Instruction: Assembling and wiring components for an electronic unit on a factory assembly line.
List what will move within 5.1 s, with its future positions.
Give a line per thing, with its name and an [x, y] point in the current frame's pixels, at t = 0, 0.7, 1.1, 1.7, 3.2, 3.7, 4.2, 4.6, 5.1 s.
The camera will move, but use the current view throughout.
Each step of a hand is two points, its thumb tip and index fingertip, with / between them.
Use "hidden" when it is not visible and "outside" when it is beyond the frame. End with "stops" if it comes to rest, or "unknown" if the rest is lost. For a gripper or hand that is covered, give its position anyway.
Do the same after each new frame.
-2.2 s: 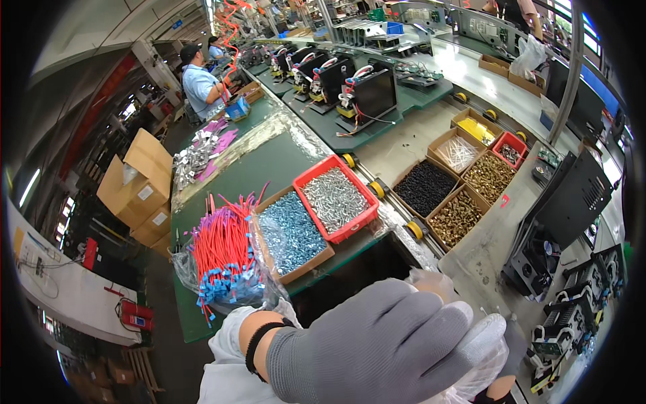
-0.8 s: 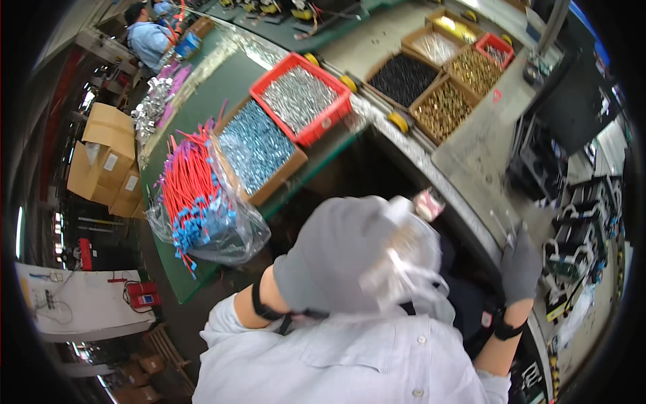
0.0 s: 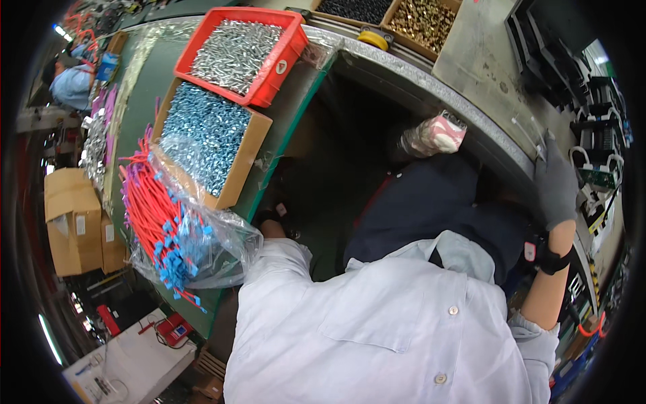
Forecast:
bunch of white zip ties: [528, 136] [548, 141] [549, 142] [526, 123] [559, 148] [560, 146] [550, 143] [609, 264] [590, 195]
black metal chassis with fan: [550, 45] [550, 45] [550, 45] [550, 45] [550, 45] [524, 24] outside outside outside
left hand: [277, 200]/[275, 199] [280, 225]/[281, 225] [294, 228]/[297, 226] [540, 169]/[574, 156] [521, 157]/[531, 135] unknown
right hand: [542, 158]/[548, 134] [554, 159]/[559, 139] [547, 160]/[552, 148] [530, 167]/[529, 155] [554, 137]/[543, 130] [552, 147]/[542, 135] [547, 151]/[538, 136] [602, 249]/[601, 235] [586, 199]/[583, 212]

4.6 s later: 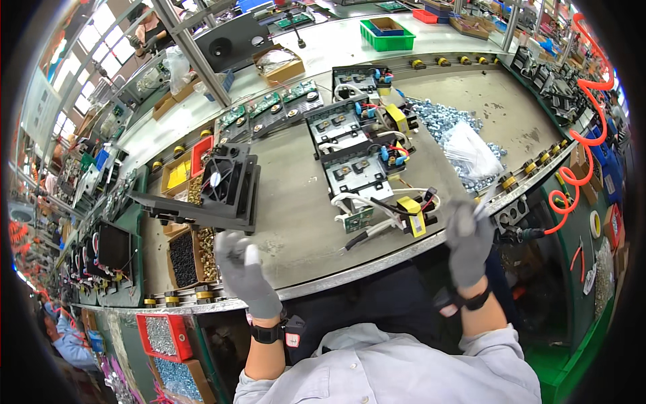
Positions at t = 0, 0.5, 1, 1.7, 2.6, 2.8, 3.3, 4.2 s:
bunch of white zip ties: [486, 199] [438, 161] [376, 134] hidden [272, 68] [287, 204] [317, 181] [344, 153]
circuit module with heatsinks and transformer: [368, 187] [368, 187] [287, 211] [263, 223] [239, 252] [236, 256] [200, 279] [208, 262]
circuit module with heatsinks and transformer: [346, 129] [346, 129] [346, 129] [346, 129] [346, 129] [346, 129] [346, 129] [254, 179]
circuit module with heatsinks and transformer: [361, 85] [361, 85] [361, 85] [287, 113] [295, 106] stops
large grey work pallet: [301, 197] [301, 194] [246, 208] stops
left hand: [251, 248]/[223, 233] [317, 252]/[295, 228] [372, 241]/[356, 208] [329, 247]/[324, 235] [231, 291]/[225, 280] [226, 297]/[219, 282] [185, 308]/[181, 291] [316, 237]/[288, 211]
right hand: [459, 212]/[446, 206] [436, 173]/[451, 175] [374, 154]/[377, 148] [310, 124]/[311, 110] [278, 97]/[289, 85] [293, 193]/[294, 180] [309, 190]/[314, 175] [341, 187]/[343, 172]

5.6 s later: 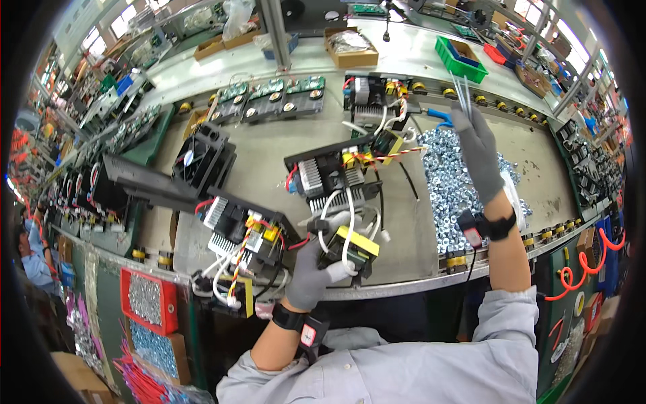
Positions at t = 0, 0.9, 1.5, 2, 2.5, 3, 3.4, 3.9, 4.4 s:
bunch of white zip ties: [463, 99] [237, 195] [264, 236] [243, 243] [229, 252] [238, 249] [275, 213] [281, 213] [261, 216]
circuit module with heatsinks and transformer: [240, 240] [240, 233] [241, 229] [238, 229] [239, 227] [241, 226] [231, 226] [237, 225] [233, 221]
left hand: [351, 265]/[343, 217] [208, 268]/[199, 248] [240, 267]/[228, 251] [239, 272]/[231, 252] [231, 272]/[222, 257] [218, 266]/[224, 267] [207, 255]/[220, 257] [236, 268]/[234, 258] [237, 256]/[229, 240]
right hand: [456, 117]/[451, 114] [250, 225]/[254, 212] [264, 255]/[267, 254] [262, 250]/[278, 247] [249, 256]/[264, 253] [251, 257]/[263, 254] [243, 249]/[242, 238] [248, 245]/[245, 236] [243, 250]/[240, 239]

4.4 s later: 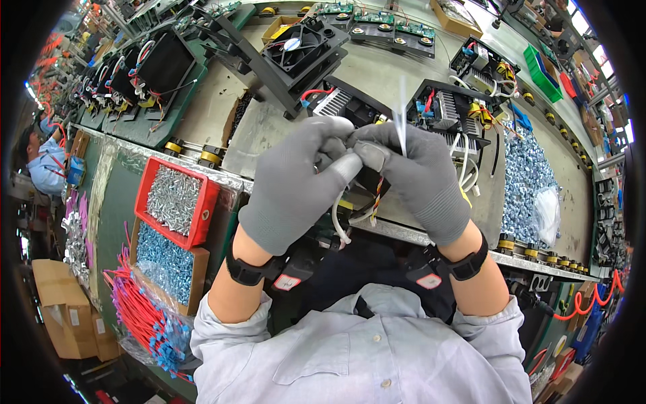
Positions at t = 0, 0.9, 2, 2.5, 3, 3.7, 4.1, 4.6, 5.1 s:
bunch of white zip ties: [401, 123] [547, 103] [471, 128] [445, 132] [490, 118] [461, 138] [441, 143] [472, 139] [482, 134]
left hand: [349, 160]/[343, 139] [328, 145]/[320, 107] [436, 167]/[423, 145] [426, 172]/[415, 167] [440, 170]/[436, 168] [435, 170]/[426, 161] [428, 172]/[421, 167] [433, 168]/[424, 150] [435, 171]/[427, 152]
right hand: [365, 154]/[357, 142] [523, 126]/[503, 114] [477, 146]/[472, 144] [454, 147]/[449, 146] [471, 131]/[457, 134] [454, 152]/[455, 136] [453, 159]/[457, 142] [456, 163]/[451, 153] [463, 149]/[450, 142]

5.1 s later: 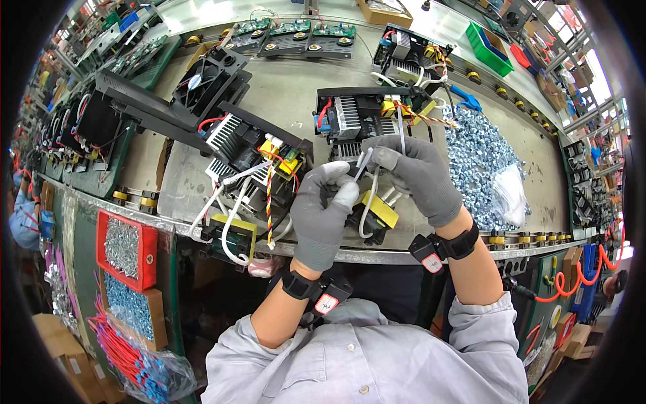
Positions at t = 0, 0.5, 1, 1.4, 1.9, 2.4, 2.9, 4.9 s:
circuit module with heatsinks and transformer: [358, 121] [358, 122] [346, 123] [354, 123] [343, 121] [331, 125] [333, 125] [285, 111]
circuit module with heatsinks and transformer: [410, 56] [410, 56] [410, 56] [410, 56] [410, 56] [410, 56] [410, 56] [422, 77]
left hand: [351, 185]/[341, 165] [355, 187]/[344, 164] [363, 184]/[355, 160] [359, 181]/[350, 157] [362, 181]/[355, 156] [383, 159]/[373, 157] [373, 176]/[364, 161] [350, 187]/[346, 176]
right hand: [379, 155]/[367, 149] [382, 155]/[371, 150] [382, 160]/[372, 152] [380, 157]/[369, 151] [384, 159]/[373, 153] [412, 122]/[409, 124] [390, 170]/[382, 170] [447, 89]/[443, 88]

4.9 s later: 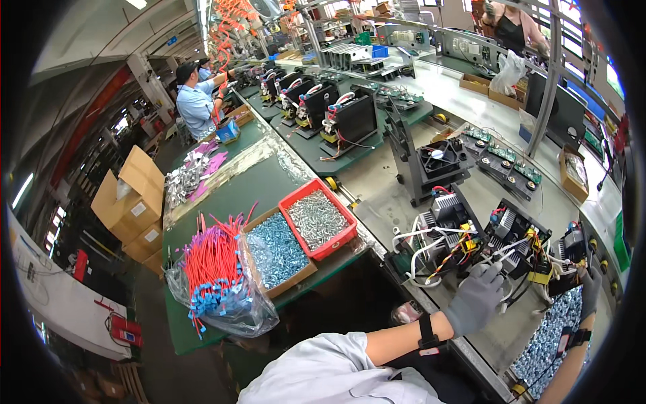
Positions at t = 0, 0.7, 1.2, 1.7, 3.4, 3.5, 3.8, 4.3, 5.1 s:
left hand: [496, 302]/[499, 293] [552, 265]/[550, 253] [551, 261]/[550, 254] [548, 261]/[549, 255] [552, 268]/[550, 259] [552, 269]/[550, 260] [552, 268]/[553, 260] [561, 255]/[564, 242] [546, 268]/[553, 249]
right hand: [581, 268]/[580, 266] [579, 266]/[579, 261] [582, 268]/[588, 255] [567, 278]/[569, 275] [569, 283]/[578, 267] [567, 287]/[575, 269] [561, 278]/[570, 256] [557, 269]/[561, 261] [558, 267]/[558, 256]

